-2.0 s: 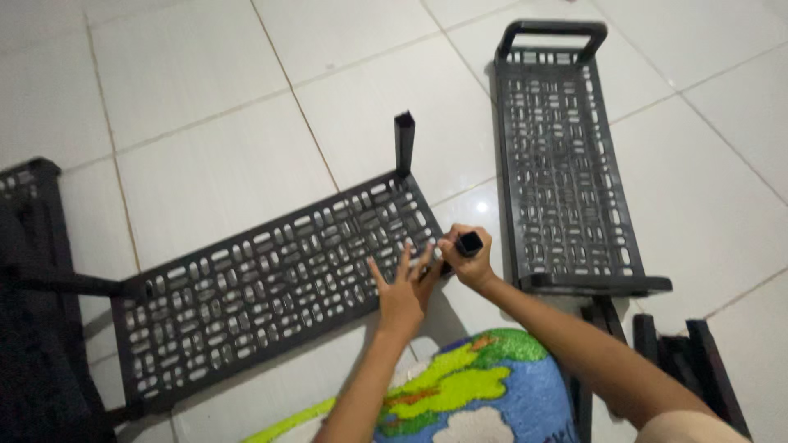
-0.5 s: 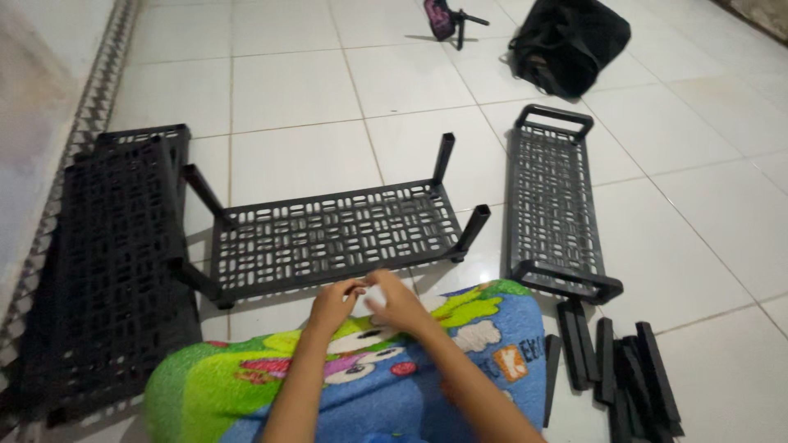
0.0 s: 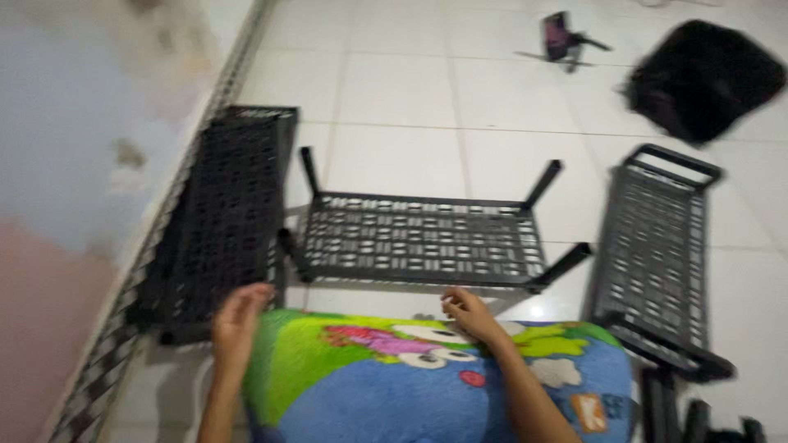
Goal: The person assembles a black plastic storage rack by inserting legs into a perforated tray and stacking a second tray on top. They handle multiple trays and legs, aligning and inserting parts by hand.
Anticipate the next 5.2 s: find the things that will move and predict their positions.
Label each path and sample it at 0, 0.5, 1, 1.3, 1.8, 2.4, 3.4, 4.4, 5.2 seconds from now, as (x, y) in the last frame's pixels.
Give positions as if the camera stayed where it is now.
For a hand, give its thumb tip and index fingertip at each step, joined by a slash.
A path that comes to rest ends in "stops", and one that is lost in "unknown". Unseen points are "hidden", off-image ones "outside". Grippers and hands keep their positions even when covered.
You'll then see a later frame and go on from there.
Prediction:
black perforated tray: (234, 221) (235, 213) (202, 206) (225, 169) (460, 224) (510, 208) (492, 201) (442, 206) (411, 209)
black square plastic leg: (560, 267) (560, 267) (560, 267) (560, 267) (560, 267) (560, 267) (560, 267) (560, 267) (593, 264)
left hand: (257, 299)/(264, 293) (208, 316)/(223, 312) (129, 273)/(122, 277) (130, 274)/(131, 265) (306, 251)/(320, 251) (308, 251)/(307, 241) (336, 291)/(329, 267) (299, 250)/(294, 240) (288, 251)/(289, 250)
right hand: (446, 305)/(444, 301) (436, 302)/(433, 301) (437, 305)/(436, 305) (434, 304)/(433, 300) (457, 275)/(453, 247) (480, 269)/(484, 247) (457, 251)/(457, 233) (649, 261)/(656, 272) (626, 237)/(602, 230)

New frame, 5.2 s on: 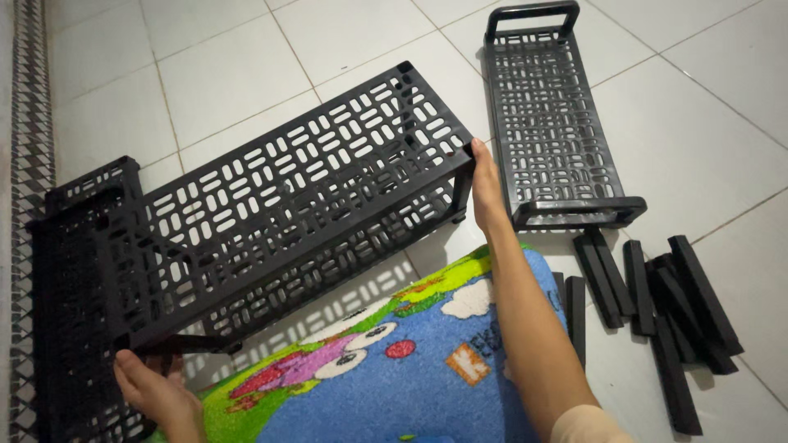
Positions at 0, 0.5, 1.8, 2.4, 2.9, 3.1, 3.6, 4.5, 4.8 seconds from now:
black perforated tray with legs: (326, 252) (326, 252) (326, 252) (326, 252) (326, 252) (326, 252) (326, 252) (355, 175) (358, 176)
black perforated tray: (289, 203) (287, 209) (281, 216) (281, 212) (281, 212) (281, 215) (284, 214) (338, 105) (347, 109)
black square plastic leg: (463, 187) (462, 196) (455, 203) (457, 200) (459, 202) (457, 205) (459, 207) (366, 263) (388, 263)
left hand: (122, 356)/(133, 347) (118, 360)/(125, 350) (113, 361)/(103, 354) (113, 362)/(106, 347) (110, 363)/(98, 353) (109, 365)/(99, 351) (115, 362)/(105, 349) (286, 279)/(278, 271) (259, 220)/(276, 210)
right hand: (480, 142)/(460, 143) (479, 148)/(455, 147) (456, 186)/(467, 137) (475, 161)/(459, 154) (450, 191)/(457, 160) (454, 181)/(460, 156) (451, 192)/(461, 143) (356, 217)/(396, 177) (386, 210)/(409, 172)

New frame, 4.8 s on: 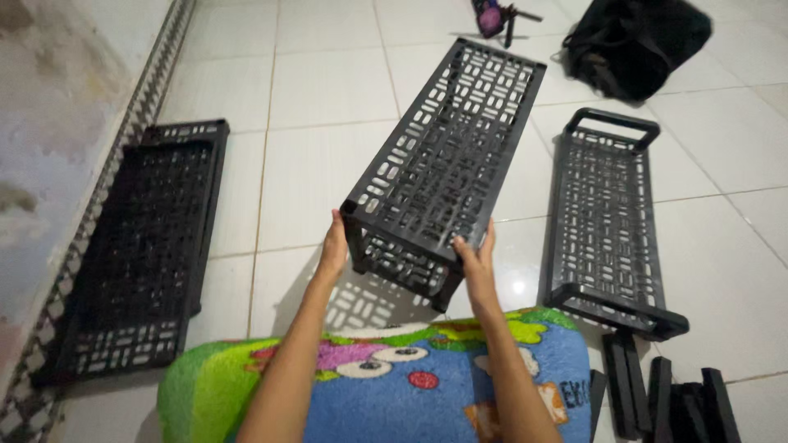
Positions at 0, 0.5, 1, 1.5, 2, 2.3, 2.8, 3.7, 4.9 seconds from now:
black perforated tray with legs: (437, 203) (392, 212) (388, 217) (360, 245) (334, 256) (313, 273) stops
black perforated tray: (449, 145) (397, 166) (398, 171) (377, 182) (383, 172) (381, 173) (412, 200) (397, 198) (455, 209)
black square plastic leg: (449, 285) (454, 277) (455, 282) (487, 293) (505, 265) (477, 275) stops
left hand: (336, 212)/(349, 209) (356, 285)/(352, 271) (370, 288)/(356, 264) (416, 281)/(421, 267) (241, 219)/(229, 214) (268, 213)/(239, 202) (316, 286)/(315, 265) (318, 286)/(316, 271) (297, 271)/(310, 266)
right hand: (459, 240)/(487, 214) (457, 241)/(471, 214) (458, 245)/(472, 218) (506, 247)/(534, 233) (525, 213)/(554, 178) (411, 232)/(413, 185) (308, 284)/(295, 253) (293, 269)/(290, 258) (222, 151)/(227, 117)

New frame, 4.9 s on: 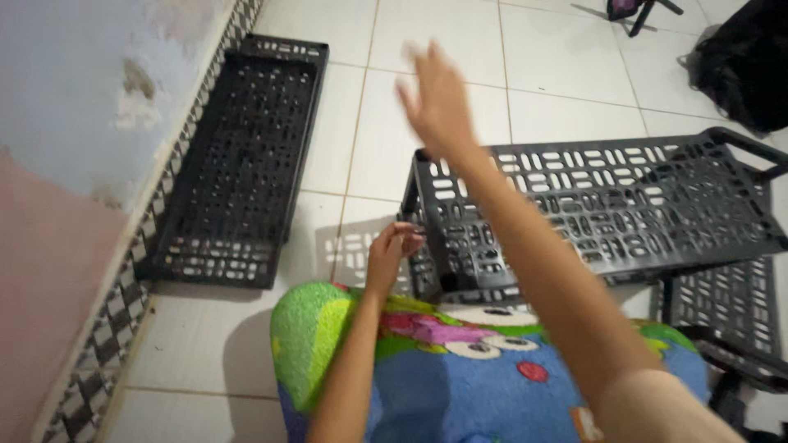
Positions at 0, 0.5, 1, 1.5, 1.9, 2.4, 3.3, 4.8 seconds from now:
black perforated tray with legs: (542, 246) (566, 241) (502, 244) (473, 278) stops
black perforated tray: (597, 212) (602, 217) (492, 175) (474, 168) (472, 173) (467, 180) (463, 217) (490, 234)
left hand: (402, 234)/(413, 232) (441, 271)/(433, 249) (508, 192)/(503, 159) (542, 202)/(528, 164) (538, 201)/(524, 163) (542, 204)/(527, 166) (609, 309)/(586, 229) outside
right hand: (395, 93)/(407, 56) (400, 136)/(405, 108) (623, 226)/(669, 206) (652, 228)/(682, 195) (701, 128)/(756, 99) (637, 151)/(634, 178) (615, 178)/(643, 153) outside

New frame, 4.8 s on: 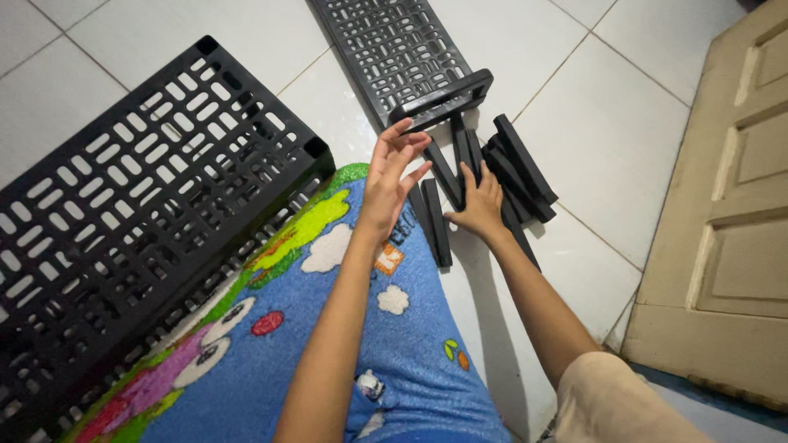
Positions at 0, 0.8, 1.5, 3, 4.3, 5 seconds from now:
black square plastic leg: (443, 172) (443, 161) (9, 137) outside outside outside
black square plastic leg: hidden hidden (71, 270) outside stops
black square plastic leg: hidden hidden (170, 313) outside stops
black square plastic leg: hidden hidden (61, 173) (6, 125) stops
left hand: (409, 148)/(409, 124) (406, 157)/(405, 133) (100, 171)/(46, 130) outside outside outside
right hand: (446, 216)/(467, 163) (439, 202)/(463, 177) (178, 283)/(155, 219) (135, 220)/(134, 234) (199, 139)/(220, 169) outside

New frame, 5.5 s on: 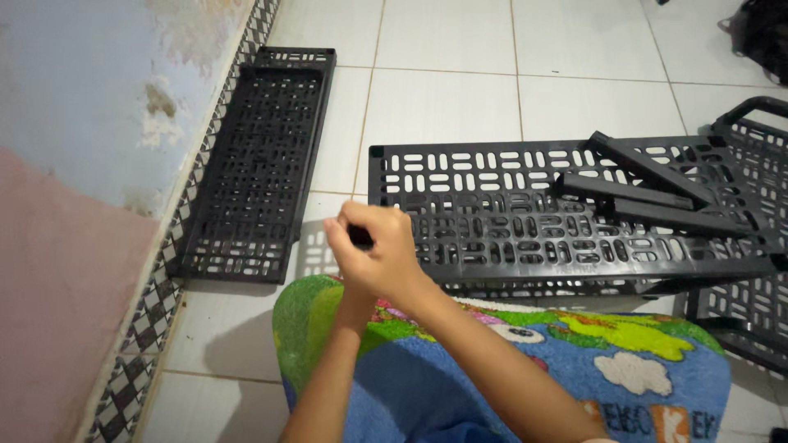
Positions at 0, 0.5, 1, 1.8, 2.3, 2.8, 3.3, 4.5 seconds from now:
black square plastic leg: (361, 240) (369, 226) (381, 258) (395, 252) stops
black square plastic leg: (622, 193) (622, 193) (673, 224) (441, 147) (374, 124) (376, 116) (409, 104) (398, 103)
black square plastic leg: (677, 218) (677, 218) (677, 218) (677, 218) (677, 218) (677, 218) (677, 218) (712, 211)
left hand: (339, 216)/(358, 223) (386, 228)/(374, 211) (413, 251)/(401, 264) (396, 133)/(398, 115) (328, 80)/(335, 110) (361, 68)/(357, 92) (417, 74)/(411, 98) (415, 93)/(401, 96)
right hand: (329, 219)/(345, 237) (343, 223)/(351, 226) (624, 238)/(639, 197) (463, 185)/(459, 155) (473, 175)/(467, 178) (470, 179)/(464, 185) (467, 179)/(463, 184) (643, 220)/(657, 198)

